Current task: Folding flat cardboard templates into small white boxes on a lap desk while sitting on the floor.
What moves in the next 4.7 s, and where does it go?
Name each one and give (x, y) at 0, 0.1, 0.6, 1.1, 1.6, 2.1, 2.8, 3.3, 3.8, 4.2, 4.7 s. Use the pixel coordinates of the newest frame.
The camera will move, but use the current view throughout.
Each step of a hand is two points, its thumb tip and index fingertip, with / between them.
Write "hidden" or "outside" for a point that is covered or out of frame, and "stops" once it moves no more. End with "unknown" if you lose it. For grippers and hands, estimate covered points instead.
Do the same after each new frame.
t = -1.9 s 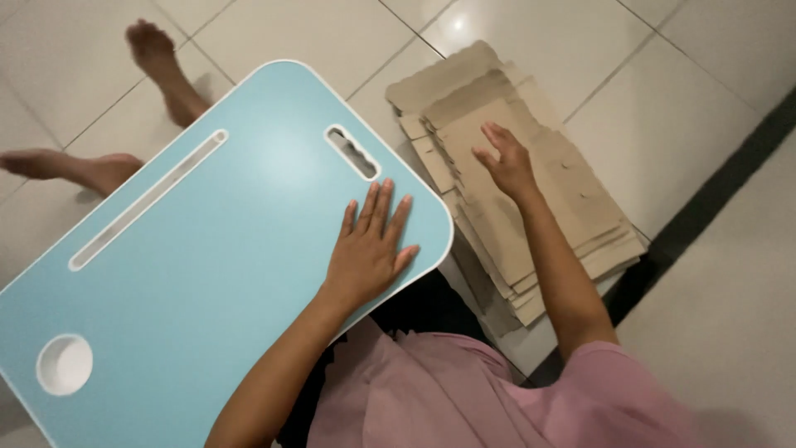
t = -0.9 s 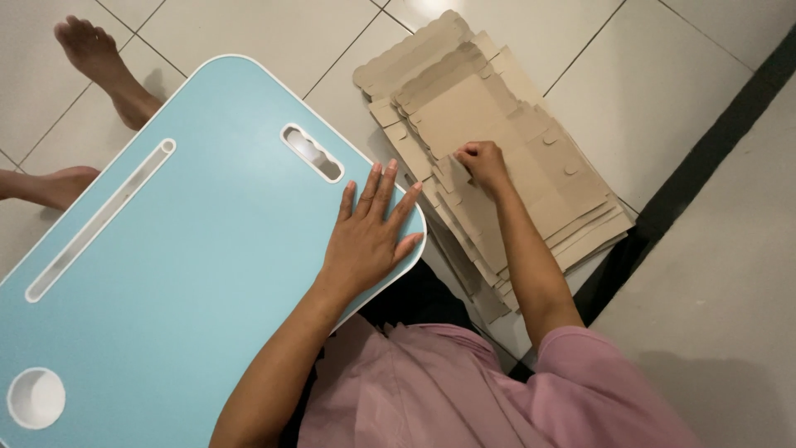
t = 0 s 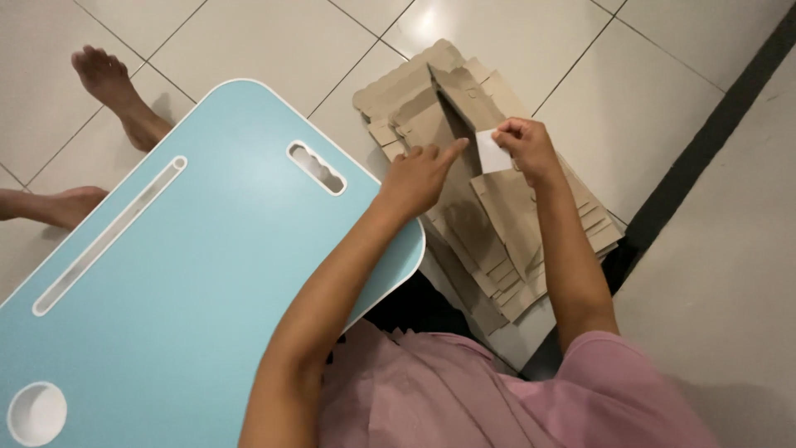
brown and white cardboard box template: (504, 168) (505, 165) (555, 178) (528, 117) (149, 265) (125, 290) (137, 289) (119, 281) (126, 271) (131, 273) (158, 311)
flat brown cardboard template: hidden hidden (480, 173) (433, 167) stops
left hand: (434, 174)/(457, 143) (447, 171)/(463, 153) (443, 170)/(446, 160) (445, 129)/(448, 101) (51, 309)/(119, 257) (245, 381)/(188, 341) (222, 392)/(177, 364) (187, 348)/(141, 331) (245, 358)/(180, 324) (263, 352)/(198, 309) (201, 422)/(184, 393)
right hand: (494, 138)/(494, 136) (493, 140)/(493, 138) (583, 115)/(582, 118) (556, 78)/(555, 60) (136, 300)/(121, 275) (174, 290)/(141, 256) (309, 311)/(261, 280) (263, 242)/(245, 220) (265, 313)/(239, 251) (261, 340)/(224, 284) (321, 300)/(287, 300)

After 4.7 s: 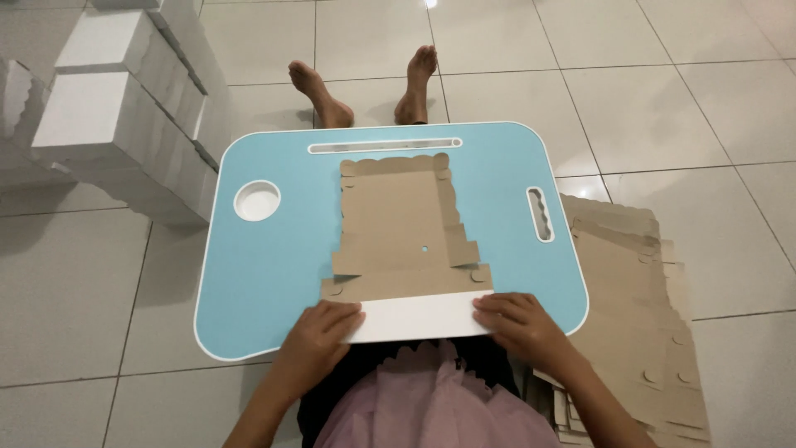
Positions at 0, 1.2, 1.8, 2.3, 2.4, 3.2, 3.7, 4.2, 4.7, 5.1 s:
brown and white cardboard box template: (400, 249) (398, 206) (398, 201) (401, 201) (402, 201) (405, 209) (400, 206) stops
left hand: (345, 343)/(360, 314) (406, 246)/(412, 215) (421, 237)/(413, 201) (422, 238)/(412, 202) (422, 237)/(413, 201) (427, 237)/(416, 201) (385, 187)/(366, 162) (381, 190)/(367, 164) (368, 185)/(362, 157) (367, 184)/(362, 156)
right hand: (491, 336)/(475, 315) (452, 198)/(465, 169) (419, 153)/(421, 133) (439, 148)/(432, 142) (442, 150)/(434, 146) (416, 163)/(410, 160) (395, 174)/(394, 165) (410, 182)/(423, 160) (408, 175)/(422, 153) (376, 195)/(381, 169)

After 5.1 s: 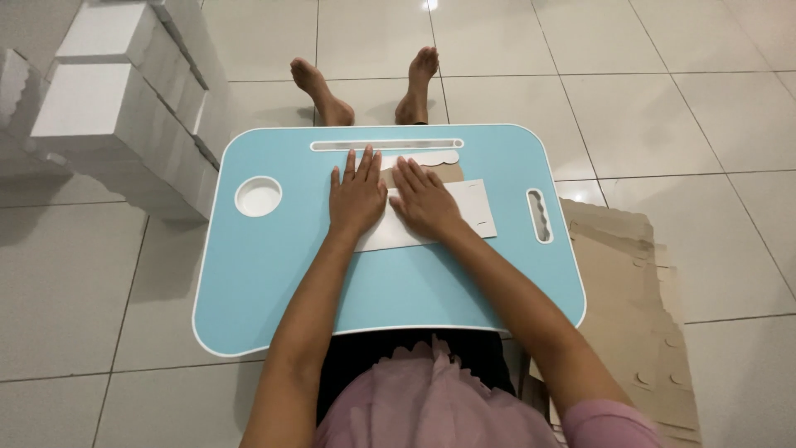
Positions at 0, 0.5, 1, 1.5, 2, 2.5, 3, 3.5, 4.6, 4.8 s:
brown and white cardboard box template: (410, 202) (405, 201) (408, 197) (407, 196) (410, 193) (404, 194) (403, 197) (405, 200) (408, 197) (413, 223)
left hand: (381, 183)/(377, 155) (380, 181)/(378, 153) (406, 231)/(402, 199) (395, 186)/(393, 158) (398, 181)/(393, 154) (380, 184)/(376, 155) (381, 185)/(376, 157) (384, 190)/(380, 162) (362, 239)/(362, 237) (392, 311)/(390, 278)
right hand: (389, 194)/(395, 169) (406, 203)/(414, 174) (413, 182)/(424, 156) (411, 184)/(416, 160) (420, 172)/(434, 150) (422, 179)/(430, 156) (411, 165)/(424, 142) (409, 209)/(421, 180) (471, 237)/(472, 232) (452, 306)/(451, 279)

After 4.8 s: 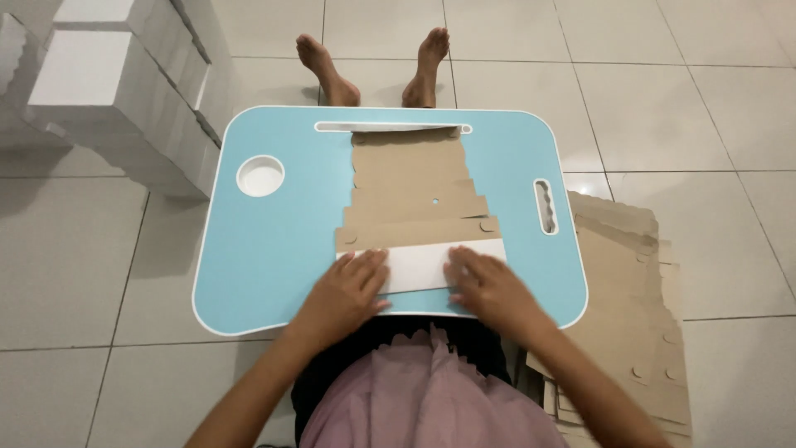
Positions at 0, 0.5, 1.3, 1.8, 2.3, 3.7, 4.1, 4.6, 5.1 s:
brown and white cardboard box template: (413, 212) (413, 213) (411, 216) (410, 201) (414, 197) (400, 188) stops
left hand: (389, 299)/(388, 266) (376, 291)/(376, 253) (361, 287)/(362, 244) (357, 271)/(361, 277) (381, 282)/(385, 243) (420, 316)/(435, 264) (345, 242)/(341, 201) (366, 177)/(362, 152) (393, 175)/(384, 148)
right hand: (450, 295)/(450, 268) (469, 281)/(470, 250) (495, 274)/(517, 226) (492, 263)/(490, 270) (448, 277)/(447, 244) (409, 196)/(429, 165) (402, 194)/(425, 164) (400, 191)/(422, 160) (406, 189)/(420, 162)

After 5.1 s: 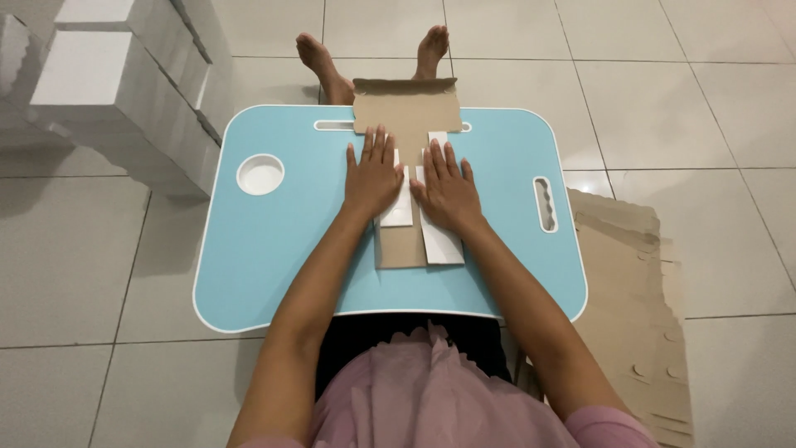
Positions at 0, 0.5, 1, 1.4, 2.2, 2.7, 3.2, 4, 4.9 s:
brown and white cardboard box template: (407, 177) (415, 216) (416, 217) (418, 214) (414, 214) (418, 215) (414, 218) (412, 214) (411, 204)
left hand: (399, 164)/(391, 137) (407, 218)/(396, 185) (406, 217)/(396, 185) (409, 217)/(397, 184) (360, 138)/(361, 116) (394, 140)/(389, 117) (377, 187)/(371, 159) (389, 247)/(386, 214) (411, 291)/(407, 251)
right hand: (411, 178)/(426, 152) (421, 147)/(428, 127) (481, 130)/(490, 113) (453, 119)/(454, 103) (414, 140)/(438, 114) (413, 138)/(438, 115) (437, 174)/(448, 151) (437, 251)/(444, 219) (428, 293)/(438, 253)

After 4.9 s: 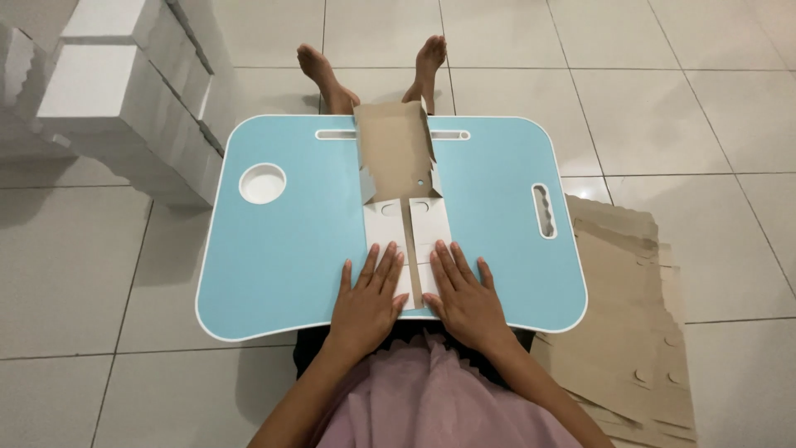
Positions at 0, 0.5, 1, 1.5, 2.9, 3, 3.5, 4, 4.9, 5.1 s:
brown and white cardboard box template: (403, 209) (402, 207) (405, 212) (406, 213) (396, 200) (393, 196) (388, 189) (388, 192) (397, 191) (417, 192)
left hand: (407, 294)/(401, 255) (409, 285)/(400, 244) (405, 314)/(396, 282) (401, 296)/(399, 266) (431, 276)/(432, 259) (421, 269)/(422, 250) (413, 256)/(408, 234) (413, 256)/(409, 246) (405, 251)/(410, 242) (371, 234)/(379, 218)
right hand: (424, 296)/(432, 256) (425, 281)/(436, 243) (441, 309)/(447, 281) (443, 290)/(440, 275) (437, 251)/(436, 268) (435, 254)/(427, 257) (434, 248)/(440, 217) (428, 250)/(432, 230) (451, 231)/(448, 237) (481, 219)/(477, 225)

